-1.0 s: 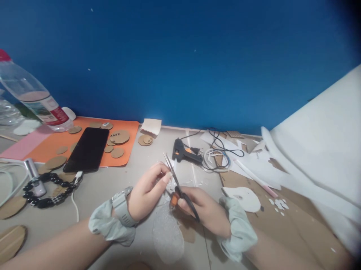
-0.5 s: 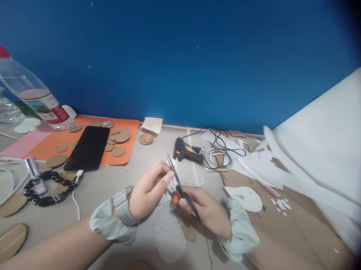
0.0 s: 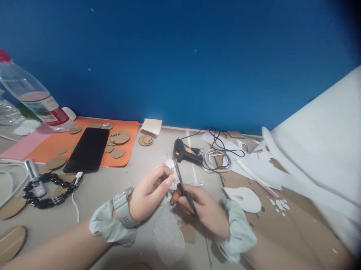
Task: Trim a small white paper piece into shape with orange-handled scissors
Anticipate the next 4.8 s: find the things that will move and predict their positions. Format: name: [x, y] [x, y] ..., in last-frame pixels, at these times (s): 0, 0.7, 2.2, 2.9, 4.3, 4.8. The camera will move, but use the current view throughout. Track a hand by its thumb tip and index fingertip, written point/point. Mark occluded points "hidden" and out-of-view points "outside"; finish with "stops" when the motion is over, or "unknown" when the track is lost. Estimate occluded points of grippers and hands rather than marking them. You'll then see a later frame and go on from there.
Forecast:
orange and black handled scissors: [182, 186] [202, 178] [182, 186] [179, 188] [202, 177] [202, 178]
small white paper piece: [174, 179] [181, 184] [174, 178] [173, 180] [181, 184] [181, 186]
left hand: [173, 175]/[174, 184] [179, 185]/[181, 192] [173, 176]/[174, 186] [172, 176]/[170, 186] [180, 185]/[181, 194] [181, 189]/[183, 196]
right hand: [176, 196]/[178, 204] [181, 184]/[185, 187] [184, 194]/[178, 206] [181, 199]/[179, 210] [182, 181]/[185, 184] [183, 182]/[185, 186]

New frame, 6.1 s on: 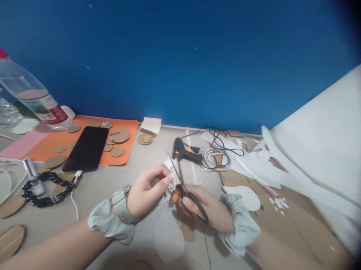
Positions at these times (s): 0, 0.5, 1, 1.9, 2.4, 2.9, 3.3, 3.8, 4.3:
orange and black handled scissors: [182, 185] [179, 188] [179, 186] [197, 177] stops
small white paper piece: [171, 179] [171, 179] [172, 178] [176, 181] [180, 183] stops
left hand: [171, 176]/[169, 185] [171, 176]/[169, 184] [172, 176]/[170, 185] [176, 180]/[176, 188] [178, 185]/[178, 194] [177, 187]/[177, 193] [176, 188]/[178, 195] [177, 184]/[178, 195] [176, 181]/[176, 191]
right hand: [181, 195]/[177, 207] [178, 201]/[174, 208] [178, 201]/[175, 208] [179, 186]/[181, 185] [181, 182]/[183, 185] [180, 183]/[183, 186] [180, 184]/[182, 187] stops

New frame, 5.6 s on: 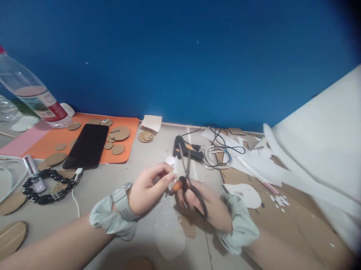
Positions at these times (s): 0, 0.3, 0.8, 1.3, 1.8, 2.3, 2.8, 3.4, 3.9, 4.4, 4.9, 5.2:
orange and black handled scissors: [187, 178] [180, 183] [181, 183] [182, 183] [181, 183] [182, 183] [201, 174] [199, 176] [199, 177] [182, 184] stops
small white paper piece: [174, 173] [173, 171] [176, 175] [177, 175] [176, 176] [177, 178] [180, 184] [180, 184] [179, 184] [174, 177] stops
left hand: [174, 172]/[175, 183] [171, 171]/[174, 179] [174, 175]/[177, 180] [175, 176]/[178, 183] [175, 176]/[177, 182] [176, 176]/[178, 184] [180, 186]/[179, 194] [179, 184]/[177, 192] [179, 184]/[178, 193] [172, 175]/[173, 182] stops
right hand: [184, 187]/[181, 199] [178, 199]/[174, 197] [177, 198]/[176, 199] [177, 198]/[177, 198] [176, 197]/[175, 197] [176, 194]/[176, 198] [180, 182]/[183, 183] [179, 186]/[184, 189] [178, 186]/[184, 189] [183, 197]/[177, 204] [180, 201]/[177, 204] [181, 199]/[175, 202]

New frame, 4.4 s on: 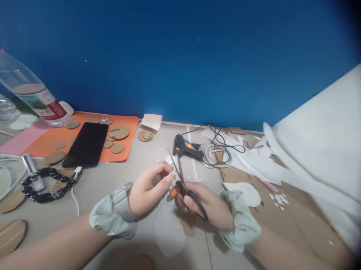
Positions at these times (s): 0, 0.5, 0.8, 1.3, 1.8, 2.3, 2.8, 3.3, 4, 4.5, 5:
orange and black handled scissors: [182, 182] [181, 182] [181, 182] [181, 182] [181, 181] [182, 181] [200, 173] stops
small white paper piece: [174, 175] [174, 175] [175, 175] [175, 175] [175, 175] [176, 175] [181, 179] stops
left hand: [172, 174]/[173, 181] [173, 175]/[175, 180] [173, 175]/[174, 181] [173, 174]/[175, 179] [174, 173]/[174, 180] [174, 174]/[176, 180] [179, 181]/[180, 188] [179, 181]/[180, 188] [179, 182]/[179, 187] [178, 183]/[179, 189] [177, 180]/[178, 186]
right hand: [183, 196]/[177, 203] [180, 200]/[176, 202] [181, 198]/[175, 200] [180, 198]/[175, 201] [177, 196]/[175, 200] [177, 192]/[177, 199] [182, 177]/[183, 178] [182, 179]/[185, 183] [180, 180]/[185, 185] stops

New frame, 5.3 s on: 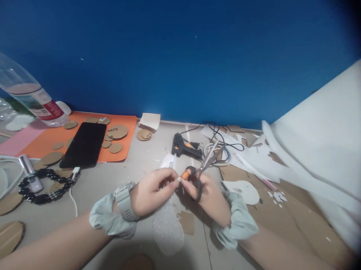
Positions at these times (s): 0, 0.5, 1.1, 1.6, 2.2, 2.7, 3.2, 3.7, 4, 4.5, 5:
orange and black handled scissors: [198, 173] [198, 174] [198, 173] [181, 181] [180, 182] [180, 181] [179, 181] [179, 181] [182, 179] [201, 171] [201, 172]
small white paper piece: [179, 179] [179, 179] [178, 180] [173, 172] [172, 173] [172, 173] [172, 173] [172, 172] [173, 173] [181, 177] [182, 181]
left hand: [178, 182]/[177, 188] [176, 179]/[176, 187] [177, 181]/[177, 189] [170, 171]/[172, 177] [170, 170]/[170, 178] [170, 170]/[173, 177] [170, 169]/[171, 176] [170, 169]/[171, 176] [172, 171]/[174, 176] [178, 179]/[180, 183] [180, 185]/[181, 185]
right hand: [179, 180]/[183, 185] [177, 183]/[182, 185] [178, 182]/[183, 186] [180, 192]/[179, 203] [178, 194]/[179, 202] [176, 195]/[177, 201] [175, 192]/[181, 200] [176, 192]/[182, 200] [176, 189]/[181, 196] [182, 175]/[185, 178] [182, 176]/[185, 181]

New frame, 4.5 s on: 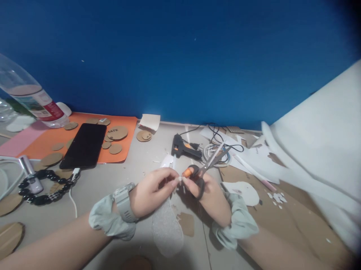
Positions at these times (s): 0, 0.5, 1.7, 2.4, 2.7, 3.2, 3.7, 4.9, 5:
orange and black handled scissors: [200, 173] [200, 173] [201, 175] [181, 183] stops
small white paper piece: [180, 178] [181, 182] [180, 180] [174, 176] stops
left hand: [177, 180]/[179, 184] [179, 186]/[181, 186] [178, 180]/[179, 186] [174, 175]/[174, 182] [171, 173]/[172, 181] stops
right hand: [182, 176]/[184, 179] [181, 177]/[185, 182] [181, 179]/[184, 183] [182, 193]/[180, 207] [181, 193]/[182, 206] [176, 193]/[182, 203] [175, 192]/[182, 203] [174, 194]/[177, 201] [174, 192]/[177, 201]

